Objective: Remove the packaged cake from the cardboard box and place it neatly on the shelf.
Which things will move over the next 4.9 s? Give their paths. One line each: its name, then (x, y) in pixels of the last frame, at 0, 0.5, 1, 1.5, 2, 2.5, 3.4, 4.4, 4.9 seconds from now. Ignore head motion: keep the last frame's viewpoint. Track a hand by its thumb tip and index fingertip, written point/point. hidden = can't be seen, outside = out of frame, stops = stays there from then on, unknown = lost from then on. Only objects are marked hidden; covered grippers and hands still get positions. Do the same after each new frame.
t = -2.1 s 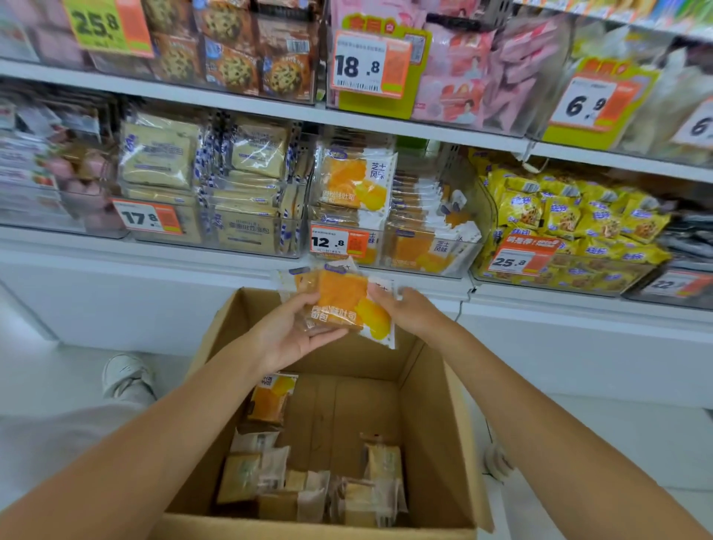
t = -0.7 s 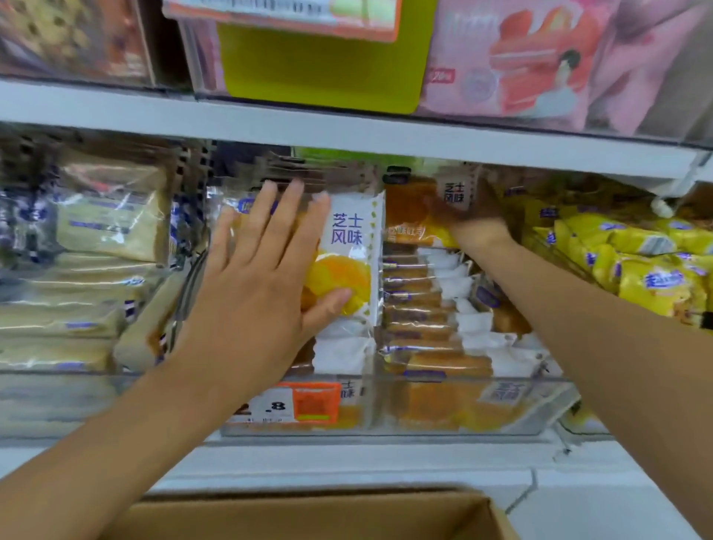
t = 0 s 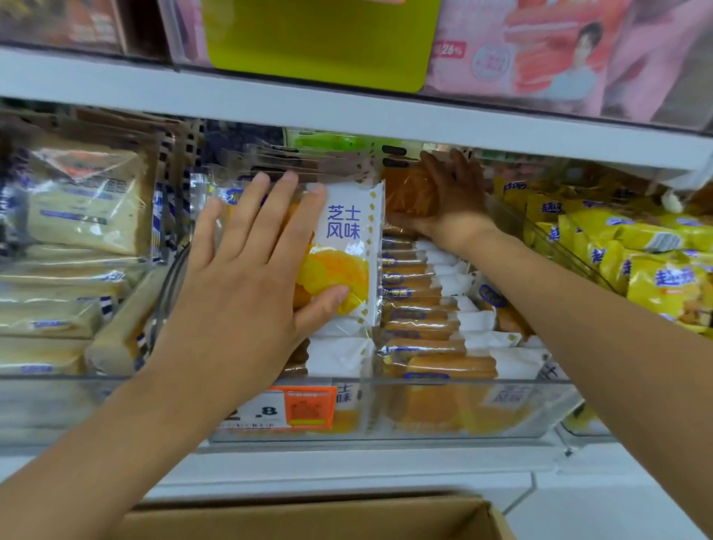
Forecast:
bunch of orange cake packets: (418, 191) (411, 191) (407, 197) (409, 198) (435, 204) stops
left hand: (341, 281)/(310, 192) (340, 281)/(309, 192) (339, 283)/(308, 192) (338, 283)/(304, 192) (261, 326)/(265, 271) outside outside outside outside
right hand: (390, 217)/(425, 152) (384, 223)/(411, 144) (377, 223)/(402, 151) (386, 233)/(401, 155) (339, 308)/(361, 242) outside outside outside outside

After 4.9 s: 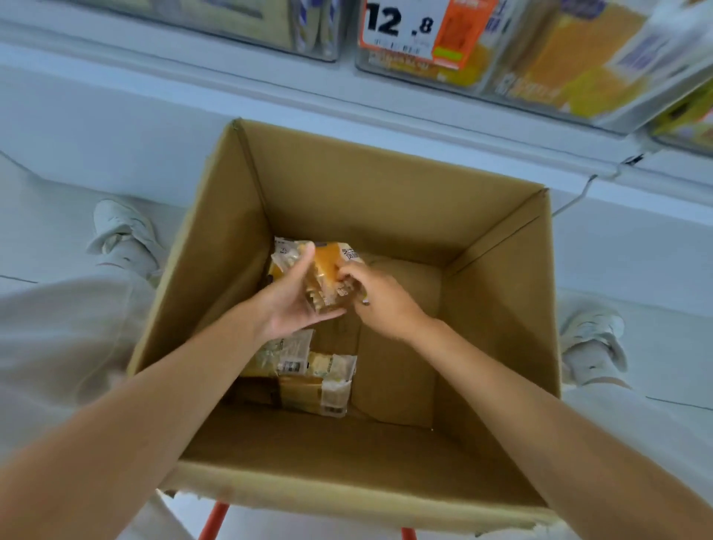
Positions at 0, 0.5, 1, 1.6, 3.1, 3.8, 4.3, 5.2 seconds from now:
orange cake packet: (301, 273) (320, 228) hidden hidden hidden hidden hidden hidden
orange cake packet: (332, 273) (370, 255) (647, 68) outside outside hidden hidden hidden
orange cake packet: (314, 395) (314, 395) (314, 395) (314, 395) (314, 395) (314, 395) (323, 382) (352, 325)
left hand: (319, 252)/(338, 271) (364, 229)/(369, 243) outside/(483, 81) outside outside (310, 273)/(300, 265) (297, 311)/(296, 306) (339, 281)/(326, 263)
right hand: (354, 301)/(339, 286) (373, 243)/(381, 242) (587, 62)/(566, 67) outside outside (374, 318)/(373, 308) (332, 370)/(330, 370) (357, 310)/(357, 294)

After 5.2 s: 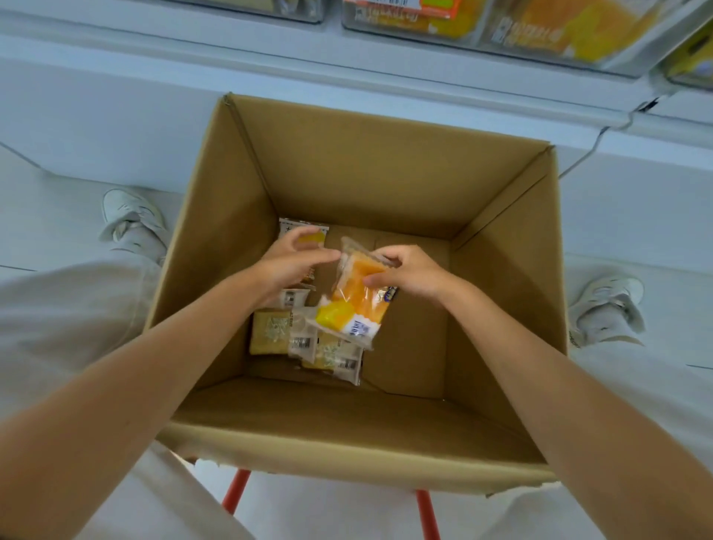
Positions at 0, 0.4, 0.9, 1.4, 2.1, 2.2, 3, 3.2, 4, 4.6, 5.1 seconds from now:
orange cake packet: (356, 296) (346, 294) (298, 290) (332, 272) (335, 149) (342, 131) outside hidden hidden hidden hidden
orange cake packet: (334, 356) (334, 356) (335, 354) (353, 257) (420, 165) (438, 164) outside outside outside stops
left hand: (341, 252)/(327, 236) (334, 291)/(335, 283) (295, 289)/(293, 285) (344, 254)/(333, 254) (379, 185)/(383, 157) (376, 148)/(383, 147) outside outside outside outside outside
right hand: (361, 281)/(360, 265) (355, 291)/(353, 275) (348, 346)/(352, 341) (369, 223)/(354, 239) (435, 164)/(451, 136) (460, 155)/(480, 91) outside outside outside outside outside

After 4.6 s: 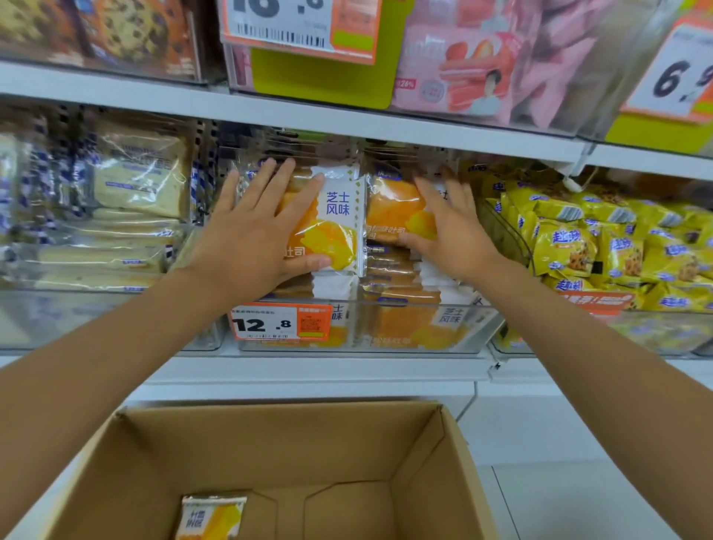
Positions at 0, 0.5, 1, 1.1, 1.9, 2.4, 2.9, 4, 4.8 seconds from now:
orange cake packet: (408, 209) (407, 217) (409, 231) hidden hidden hidden hidden hidden hidden
orange cake packet: (209, 520) (209, 520) (209, 520) (209, 520) (209, 520) (209, 520) outside (302, 539) (446, 222)
left hand: (328, 255)/(315, 172) (321, 265)/(288, 198) outside/(212, 521) outside outside outside outside outside (422, 240)/(379, 196)
right hand: (400, 232)/(418, 170) (407, 244)/(417, 194) outside/(313, 522) outside outside outside outside/(192, 525) outside/(306, 531) (458, 225)/(479, 202)

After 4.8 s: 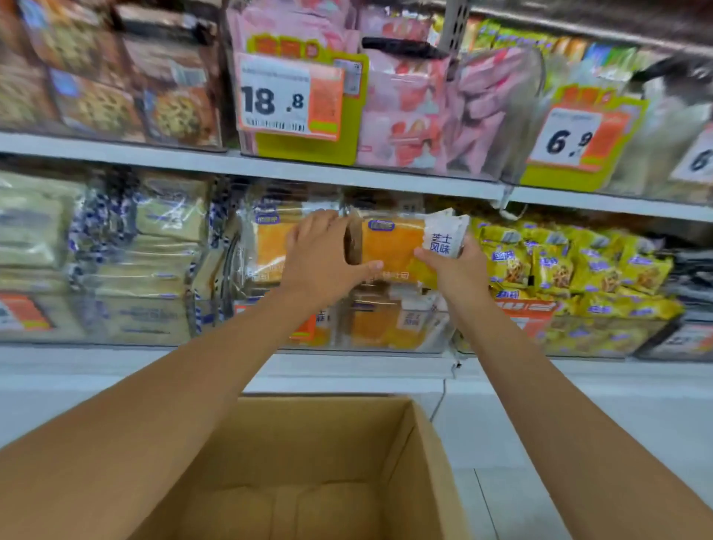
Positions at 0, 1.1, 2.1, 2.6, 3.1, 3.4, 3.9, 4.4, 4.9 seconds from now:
orange cake packet: (408, 247) (394, 253) (394, 253) (394, 253) (394, 253) hidden hidden hidden hidden
orange cake packet: outside outside outside (284, 520) (358, 373) (405, 257) (392, 260) (385, 257) (392, 262)
left hand: (384, 261)/(353, 227) (258, 528)/(245, 478) outside (266, 466)/(278, 472) (335, 367)/(322, 357) (378, 258)/(354, 232) (342, 273)/(322, 212) (326, 275)/(324, 214) (322, 270)/(305, 216)
right hand: (413, 250)/(430, 231) (291, 518)/(303, 461) outside/(300, 528) (302, 489)/(312, 460) (373, 354)/(381, 344) (417, 255)/(431, 249) (384, 263)/(464, 221) (354, 277)/(376, 227) (355, 282)/(375, 227)

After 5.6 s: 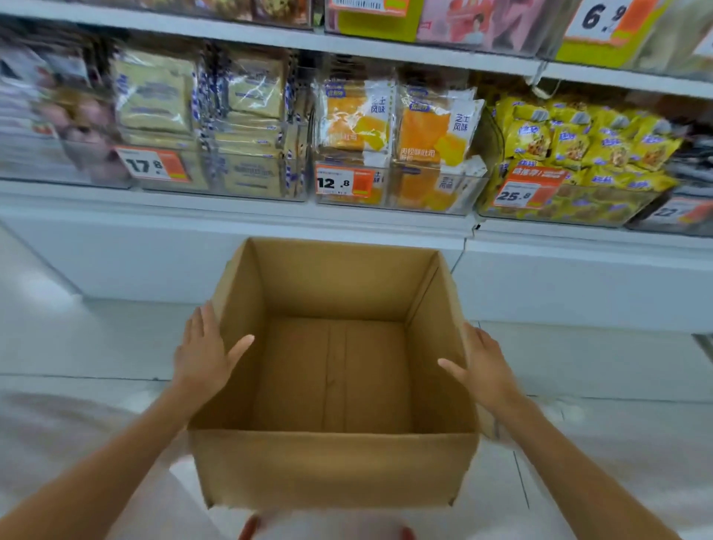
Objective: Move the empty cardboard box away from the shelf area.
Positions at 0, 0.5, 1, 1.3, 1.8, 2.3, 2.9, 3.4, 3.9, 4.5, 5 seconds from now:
open cardboard box: (336, 373) (344, 363) (390, 356) (499, 353) outside outside outside outside outside outside outside
left hand: (249, 336)/(206, 307) (235, 345)/(226, 327) (284, 343)/(283, 331) (381, 317)/(377, 300) (698, 254)/(650, 238) outside outside outside outside outside outside
right hand: (438, 357)/(463, 328) (436, 374)/(449, 357) (495, 388)/(498, 380) (643, 444)/(641, 445) outside outside outside outside unknown

